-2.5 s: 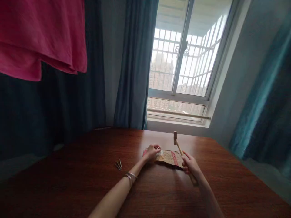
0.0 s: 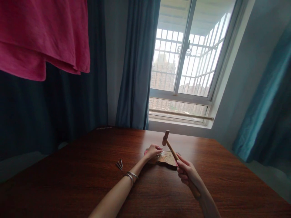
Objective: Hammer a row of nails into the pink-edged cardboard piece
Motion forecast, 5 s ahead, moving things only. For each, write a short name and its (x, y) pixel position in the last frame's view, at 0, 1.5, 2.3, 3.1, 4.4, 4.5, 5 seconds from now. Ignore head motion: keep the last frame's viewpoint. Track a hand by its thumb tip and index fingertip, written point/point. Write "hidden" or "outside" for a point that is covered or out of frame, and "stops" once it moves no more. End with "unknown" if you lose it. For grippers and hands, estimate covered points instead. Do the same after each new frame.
wooden-handled hammer: (177, 159) (187, 159) (191, 167) hidden (194, 171) stops
left hand: (163, 151)/(162, 151) (162, 151)/(162, 151) (160, 152)/(160, 152) (160, 152)/(160, 152) (144, 142)/(145, 143) (134, 145)/(134, 146) (118, 163)/(115, 166)
right hand: (177, 160)/(176, 153) (185, 162)/(187, 156) (190, 169)/(190, 160) unknown

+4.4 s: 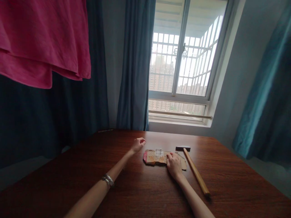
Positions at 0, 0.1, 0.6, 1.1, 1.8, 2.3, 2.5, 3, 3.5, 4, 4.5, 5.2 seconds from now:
small metal nail: hidden hidden hidden hidden (146, 153) (158, 156) (158, 158) (164, 154) (168, 154) (163, 150) (162, 152) (162, 153)
left hand: (144, 142)/(145, 143) (135, 145)/(135, 146) (120, 163)/(117, 166) unknown
right hand: (169, 159)/(167, 156) (168, 159)/(167, 157) (169, 159)/(167, 157) (169, 159)/(167, 157) (166, 157)/(162, 158) (161, 159)/(159, 159) (159, 161)/(158, 161) (165, 155)/(164, 154) (170, 152)/(169, 152) (164, 149)/(162, 149) (163, 150)/(162, 150) (163, 153)/(162, 153)

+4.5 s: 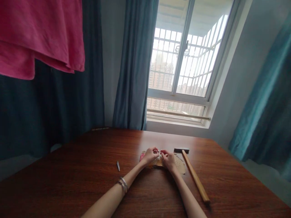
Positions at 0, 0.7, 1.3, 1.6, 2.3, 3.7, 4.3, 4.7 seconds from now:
wooden-handled hammer: (193, 171) (193, 171) (193, 171) (193, 171) (193, 172) (180, 168) stops
right hand: (162, 152)/(160, 152) (162, 155)/(160, 155) (162, 156)/(160, 156) (162, 155)/(160, 156) (189, 161)/(190, 157) (175, 162)/(177, 166) (174, 163)/(175, 168) (174, 163)/(175, 168)

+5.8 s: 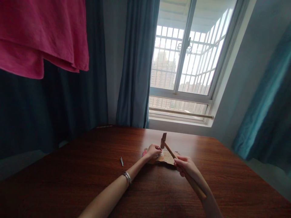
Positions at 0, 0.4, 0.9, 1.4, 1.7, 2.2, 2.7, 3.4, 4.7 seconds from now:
wooden-handled hammer: (179, 163) (186, 162) (194, 167) (196, 167) (197, 167) (200, 170) stops
small metal nail: (122, 161) (122, 161) (122, 161) (122, 161) (122, 161) (122, 161) (122, 162) (126, 157) (168, 151)
left hand: (161, 152)/(162, 152) (162, 152)/(162, 148) (156, 148)/(158, 141) (153, 143)/(155, 141) (153, 141)/(155, 140) (132, 154)/(128, 155) (122, 160)/(121, 159) (127, 157)/(125, 157) (153, 138)/(155, 139)
right hand: (175, 159)/(175, 163) (182, 159)/(179, 158) (192, 162)/(191, 158) (196, 166)/(194, 159) (197, 166)/(195, 161) unknown

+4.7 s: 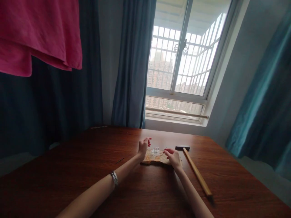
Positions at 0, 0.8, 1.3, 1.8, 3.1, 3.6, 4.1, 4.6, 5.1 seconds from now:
wooden-handled hammer: (195, 169) (195, 169) (195, 169) (195, 169) (194, 168) (181, 160) (179, 163) stops
left hand: (149, 138)/(151, 139) (153, 138)/(156, 141) (155, 141)/(158, 142) (161, 149)/(161, 147) (160, 149)/(160, 149) stops
right hand: (165, 150)/(164, 150) (160, 148)/(159, 148) (161, 150)/(158, 150) (161, 151)/(159, 152) (192, 164)/(192, 166) (180, 158)/(178, 152) (179, 160)/(175, 154) stops

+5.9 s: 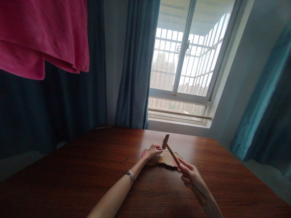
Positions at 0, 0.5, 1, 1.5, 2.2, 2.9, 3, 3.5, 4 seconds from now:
wooden-handled hammer: (181, 167) (183, 166) (195, 169) (199, 171) (201, 172) (203, 175) stops
small metal nail: (125, 159) (125, 159) (125, 159) (124, 160) (123, 161) (150, 159) (156, 161) (163, 164) (164, 151)
left hand: (163, 151)/(162, 151) (163, 151)/(162, 151) (161, 149)/(162, 146) (146, 137)/(148, 137) (120, 162)/(122, 163) (149, 163)/(148, 164) (155, 166)/(155, 168) (164, 166)/(164, 167) (150, 142)/(152, 143)
right hand: (181, 164)/(177, 157) (183, 163)/(179, 156) (193, 167)/(194, 160) (199, 172)/(197, 165) (201, 174)/(198, 167) (177, 166)/(174, 164) (170, 168)/(167, 166) (165, 164)/(163, 165) (164, 150)/(163, 149)

